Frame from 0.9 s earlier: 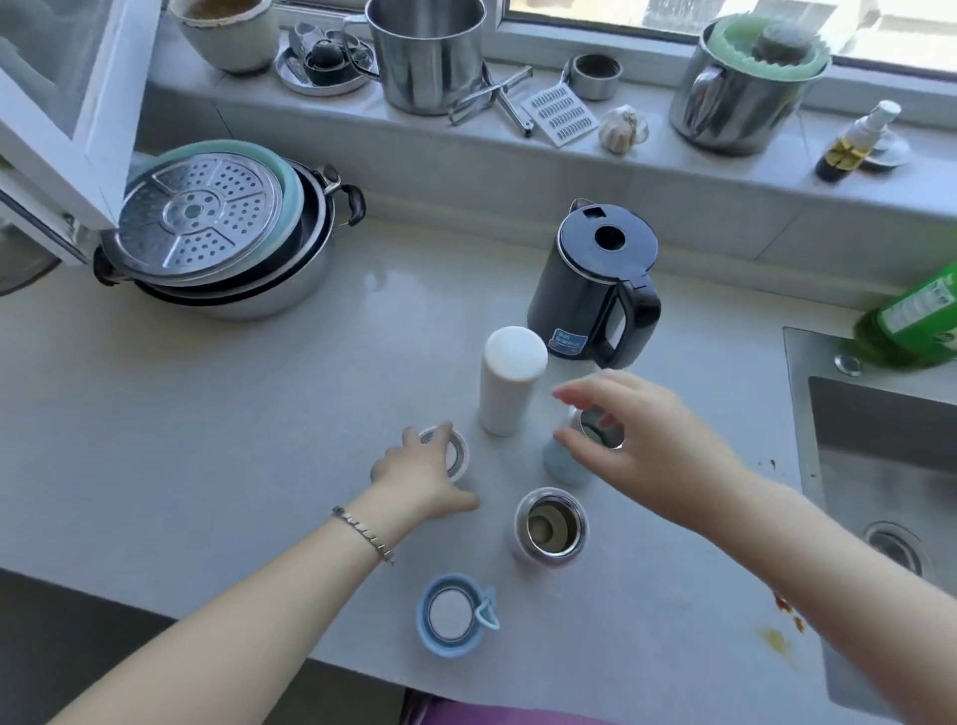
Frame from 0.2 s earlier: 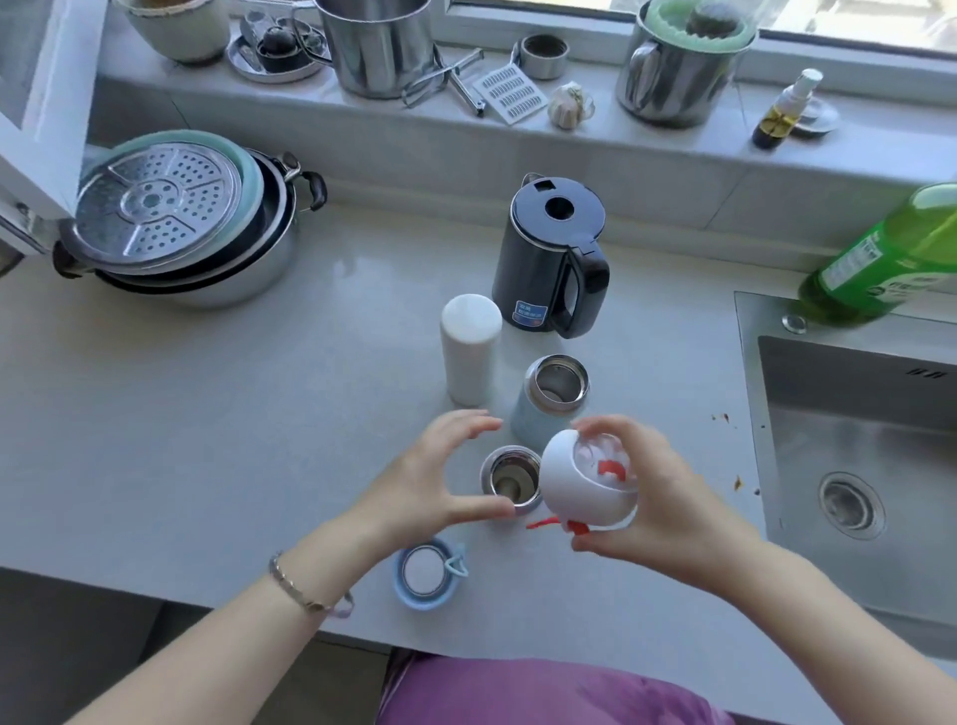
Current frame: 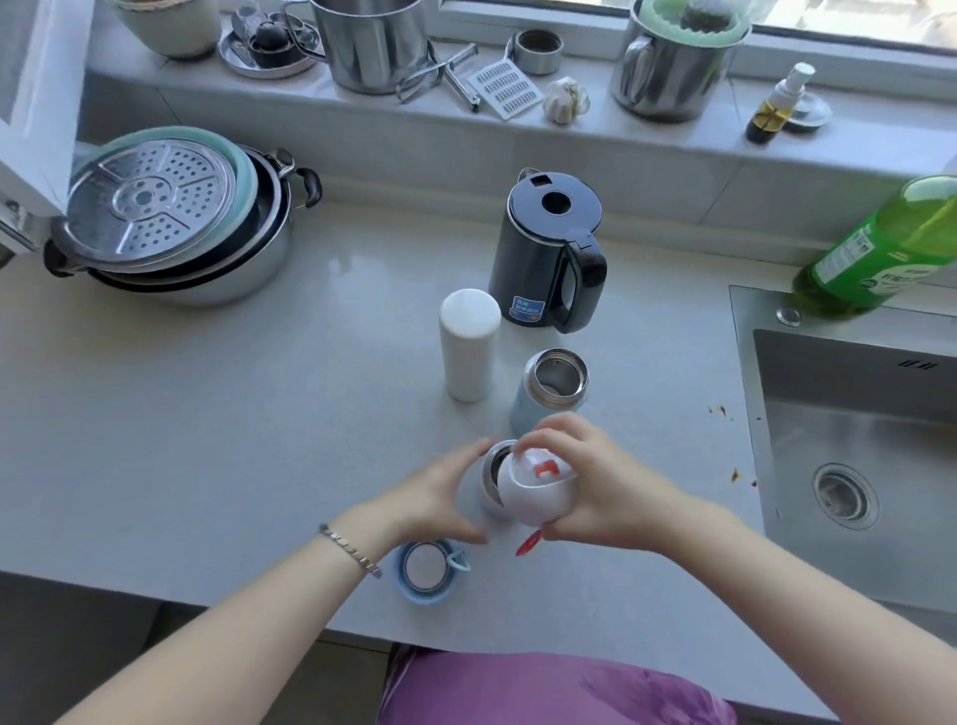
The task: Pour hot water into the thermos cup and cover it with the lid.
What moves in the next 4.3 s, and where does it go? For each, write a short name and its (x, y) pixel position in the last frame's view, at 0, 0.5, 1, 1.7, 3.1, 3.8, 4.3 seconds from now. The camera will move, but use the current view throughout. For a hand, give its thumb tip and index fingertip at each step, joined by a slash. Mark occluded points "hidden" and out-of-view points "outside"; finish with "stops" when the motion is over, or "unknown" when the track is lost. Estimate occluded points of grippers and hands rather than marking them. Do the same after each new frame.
white domed lid with red strap: (538, 484) (524, 473) (512, 468) (516, 478) (522, 466) stops
blue domed lid with loop strap: (428, 568) (428, 568) (428, 568) (428, 568) (458, 397) (570, 361) (555, 371)
left hand: (484, 534)/(499, 439) (511, 518)/(512, 443) (505, 518)/(516, 442) (508, 519)/(513, 458) (489, 440)/(480, 356) (555, 428)/(560, 355) (549, 425)/(558, 367)
right hand: (541, 531)/(508, 450) (549, 502)/(482, 441) (481, 501)/(505, 424) (495, 511)/(492, 438) (508, 357)/(501, 344) (572, 398)/(551, 323) (538, 404)/(549, 335)

